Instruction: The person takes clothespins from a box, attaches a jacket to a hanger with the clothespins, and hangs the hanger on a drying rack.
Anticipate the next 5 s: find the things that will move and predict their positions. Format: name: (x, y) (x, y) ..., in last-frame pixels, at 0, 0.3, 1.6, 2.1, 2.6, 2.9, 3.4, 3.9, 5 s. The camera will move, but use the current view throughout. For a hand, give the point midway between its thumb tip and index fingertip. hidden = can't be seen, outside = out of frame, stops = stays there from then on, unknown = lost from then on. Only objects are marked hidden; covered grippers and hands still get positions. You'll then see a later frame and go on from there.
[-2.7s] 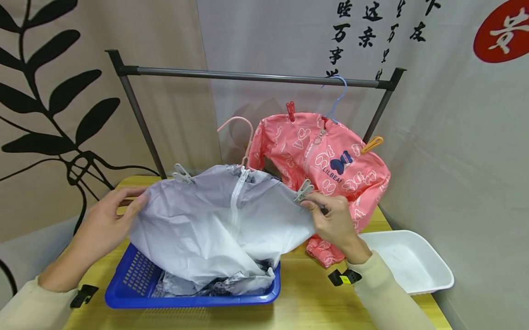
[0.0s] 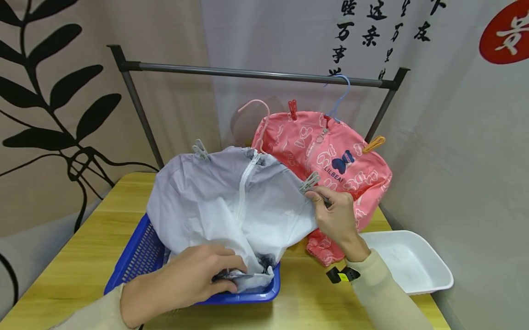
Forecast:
grey-white jacket pinned to a pink hanger: (233, 213) (237, 208) (244, 210) (242, 217) (244, 220) (241, 221) (240, 221) (247, 199) (257, 154)
left hand: (236, 283) (196, 270) (209, 255) (208, 267) unknown
right hand: (300, 192) (305, 189) (312, 191) (309, 198) (307, 203) (304, 204) (303, 203) (310, 194) (320, 163)

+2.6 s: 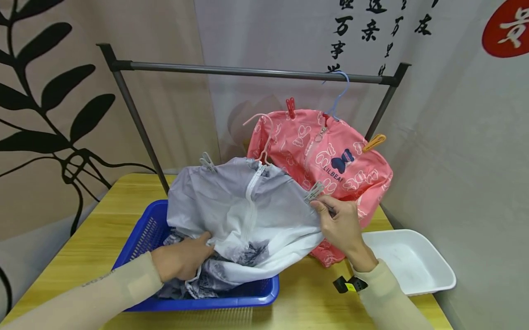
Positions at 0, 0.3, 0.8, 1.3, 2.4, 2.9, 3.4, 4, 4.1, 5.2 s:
grey-white jacket pinned to a pink hanger: (242, 222) (240, 223) (238, 223) (245, 200) (255, 154) (260, 154) (258, 151) (260, 146) (261, 147) (261, 162)
right hand: (306, 204) (303, 205) (302, 204) (309, 195) (319, 163) (326, 157) (325, 157) (324, 157) (324, 157) (327, 166)

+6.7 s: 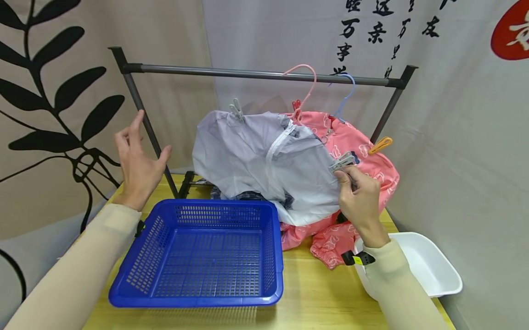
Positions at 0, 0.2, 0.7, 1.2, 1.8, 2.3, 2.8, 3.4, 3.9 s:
grey-white jacket pinned to a pink hanger: (266, 167) (267, 167) (265, 168) (264, 167) (262, 160) (257, 159) (257, 164) stops
left hand: (153, 130) (147, 123) (141, 121) (144, 124) stops
right hand: (331, 173) (331, 173) (329, 173) (327, 171) (319, 157) (309, 148) (302, 150) (300, 156) (302, 160)

